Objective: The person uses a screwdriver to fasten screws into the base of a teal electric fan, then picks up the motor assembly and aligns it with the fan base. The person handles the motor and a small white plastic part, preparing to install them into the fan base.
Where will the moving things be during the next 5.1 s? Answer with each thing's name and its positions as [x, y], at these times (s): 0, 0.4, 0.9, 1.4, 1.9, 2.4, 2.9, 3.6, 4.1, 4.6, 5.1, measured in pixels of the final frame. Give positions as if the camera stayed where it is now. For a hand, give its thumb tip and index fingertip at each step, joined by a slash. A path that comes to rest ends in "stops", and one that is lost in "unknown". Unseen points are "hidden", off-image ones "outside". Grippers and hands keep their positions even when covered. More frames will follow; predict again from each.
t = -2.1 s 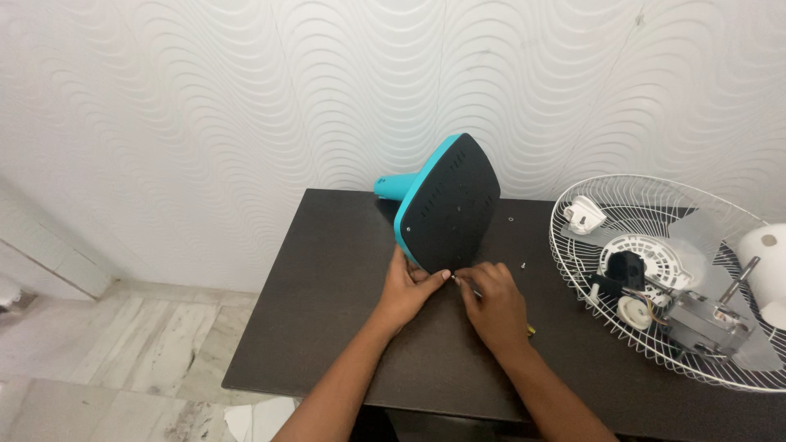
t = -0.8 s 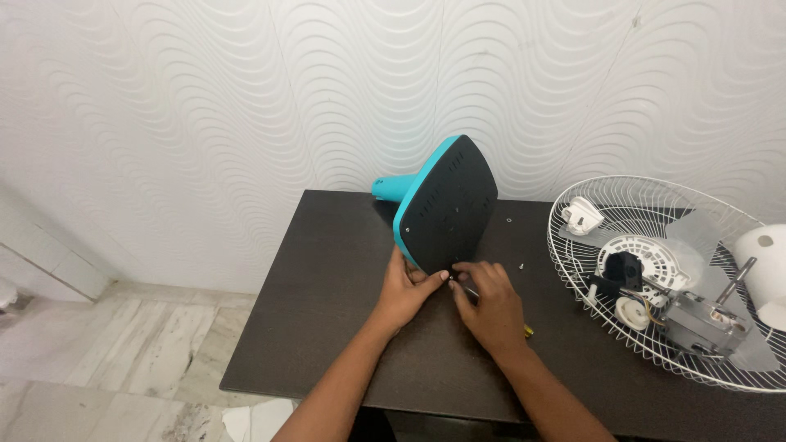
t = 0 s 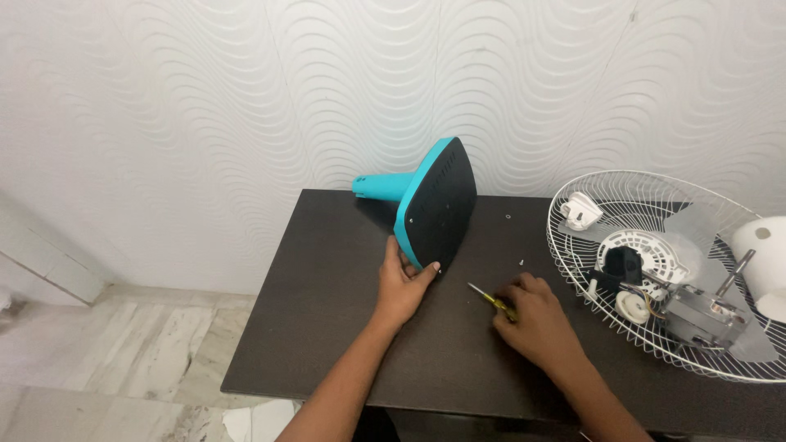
yellow screwdriver: [496, 303] [475, 282] [474, 280] [475, 280] [475, 279] [477, 282] [477, 284] [462, 280] [456, 279] [457, 286] [465, 287]
left hand: [436, 262]/[417, 239] [441, 261]/[421, 247] [439, 261]/[420, 248] [440, 261]/[420, 248] [440, 262]/[421, 249] [440, 261]/[420, 247] [441, 263]/[422, 249] [433, 250]/[417, 245] [426, 248]/[409, 241] stops
right hand: [499, 316]/[500, 295] [483, 292]/[472, 278] [484, 288]/[471, 272] [482, 283]/[478, 267] [480, 289]/[480, 277] [476, 291]/[484, 282] [476, 294]/[485, 285] [461, 292]/[463, 279] [445, 287]/[451, 282] [453, 296]/[459, 285] [448, 288]/[446, 285]

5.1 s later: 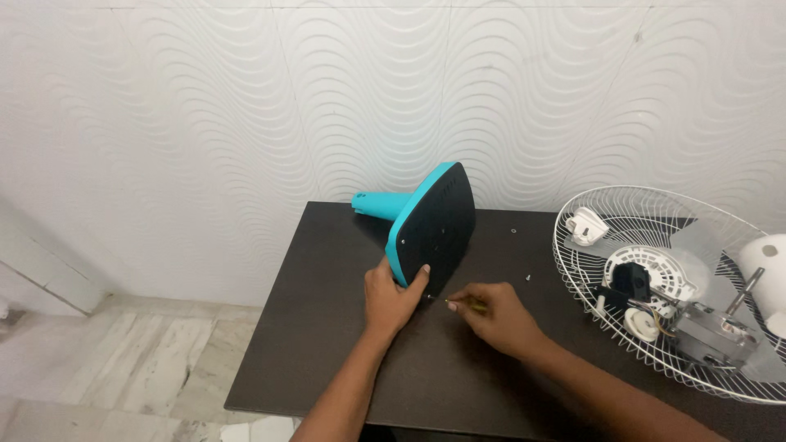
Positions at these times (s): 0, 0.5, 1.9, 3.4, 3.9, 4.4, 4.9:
teal fan base with black underside: [426, 226] [428, 226] [432, 230] [400, 231] [425, 231] [425, 241] [452, 237]
yellow screwdriver: [468, 303] [458, 313] [483, 312] [491, 315] stops
small silver screw: [430, 296] [426, 295] [423, 300] hidden [389, 283] [355, 265] [387, 253]
left hand: [427, 266]/[414, 264] [426, 267]/[412, 257] [429, 269]/[416, 264] [383, 249]/[354, 244] [416, 273]/[380, 238] [395, 255]/[383, 241] [421, 265]/[407, 242]
right hand: [451, 305]/[449, 301] [449, 314]/[453, 306] [468, 320]/[465, 311] [522, 294]/[516, 283] [517, 295]/[514, 280] [512, 295]/[517, 280] [507, 304]/[499, 288]

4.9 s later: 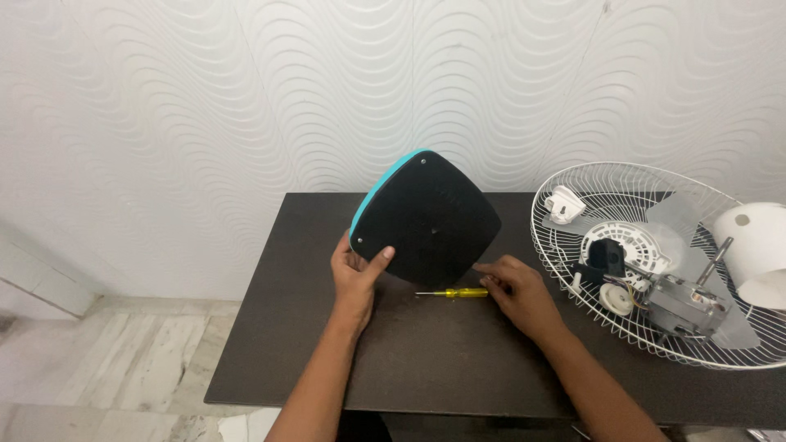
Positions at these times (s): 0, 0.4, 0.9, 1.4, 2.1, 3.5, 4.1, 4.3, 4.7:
teal fan base with black underside: [424, 220] [425, 222] [420, 200] [435, 203] [447, 209] stops
small silver screw: [360, 239] [361, 250] [352, 233] [384, 233] [397, 246] stops
left hand: [393, 249]/[379, 227] [430, 283]/[412, 256] [431, 267]/[403, 238] [445, 261]/[423, 233] [459, 274]/[444, 245] stops

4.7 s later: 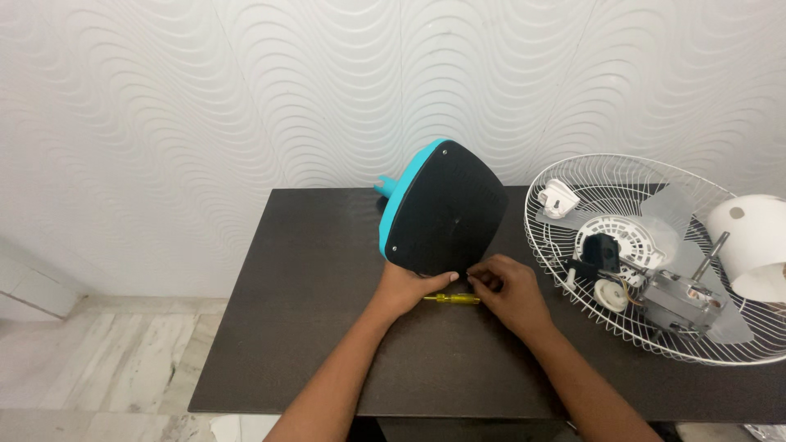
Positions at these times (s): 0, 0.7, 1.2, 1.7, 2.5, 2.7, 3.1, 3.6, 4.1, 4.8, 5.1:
teal fan base with black underside: [442, 209] [443, 208] [442, 208] [440, 208] [442, 209] [438, 206] [414, 194] stops
yellow screwdriver: [447, 297] [447, 297] [447, 297] [447, 297] [447, 297] [447, 297] [464, 281] [476, 271] stops
small silver screw: [394, 248] [396, 248] [395, 248] [393, 247] [394, 249] [394, 245] [369, 229] stops
small silver screw: [469, 275] [469, 273] [468, 273] [466, 274] [468, 275] [462, 272] [441, 257] stops
left hand: [455, 277]/[441, 247] [454, 275]/[442, 247] [455, 277]/[442, 252] [454, 277]/[441, 252] [455, 277]/[440, 248] [451, 271]/[434, 243] [427, 249]/[401, 228] stops

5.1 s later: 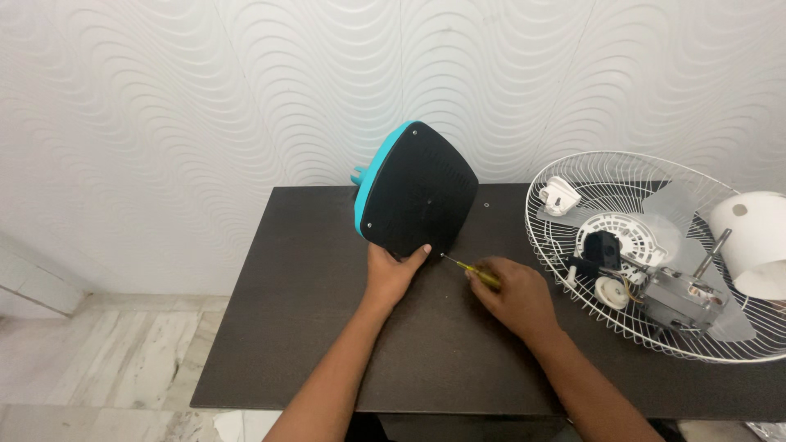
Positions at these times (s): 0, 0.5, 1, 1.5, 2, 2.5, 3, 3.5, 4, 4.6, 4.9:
teal fan base with black underside: [415, 190] [417, 191] [418, 192] [418, 192] [418, 193] [419, 191] [420, 191] [419, 192] [420, 191] [428, 201] [416, 199]
small silver screw: [368, 225] [371, 224] [372, 225] [372, 226] [373, 225] [373, 224] [375, 223] [375, 224] [379, 224] [385, 241] [381, 235]
left hand: [427, 246]/[401, 224] [428, 247]/[401, 228] [429, 247]/[399, 226] [429, 247]/[402, 227] [430, 248]/[401, 225] [429, 247]/[401, 224] [430, 246]/[402, 225] [429, 248]/[404, 228] [435, 252]/[414, 236] [437, 259]/[413, 227] [434, 253]/[416, 232]

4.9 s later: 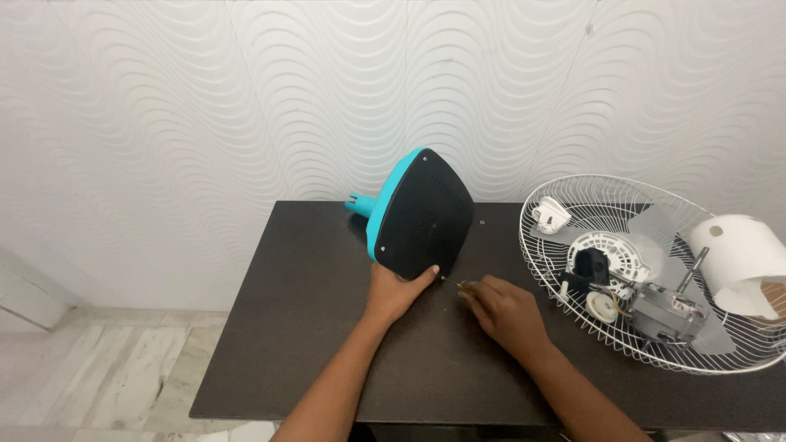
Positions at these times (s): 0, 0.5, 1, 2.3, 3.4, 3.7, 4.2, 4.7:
teal fan base with black underside: [418, 215] [418, 214] [416, 212] [414, 215] [394, 233] stops
yellow screwdriver: [468, 287] [460, 295] [458, 295] [459, 296] [494, 301] [491, 306] [490, 313] [498, 318]
small silver screw: [382, 249] [387, 235] [383, 234] [381, 230] hidden hidden hidden hidden
left hand: [435, 268]/[417, 248] [431, 266]/[418, 271] [429, 260]/[417, 265] [426, 260]/[411, 261] [377, 266]/[386, 244] [380, 266]/[390, 240] [379, 276]/[395, 243] [407, 270]/[413, 251]
right hand: [465, 297]/[466, 287] [455, 303]/[461, 296] [457, 305]/[452, 286] [451, 296]/[452, 300] [489, 306]/[490, 290] [486, 311]/[487, 288] [485, 319]/[490, 306] [537, 312]/[547, 279]

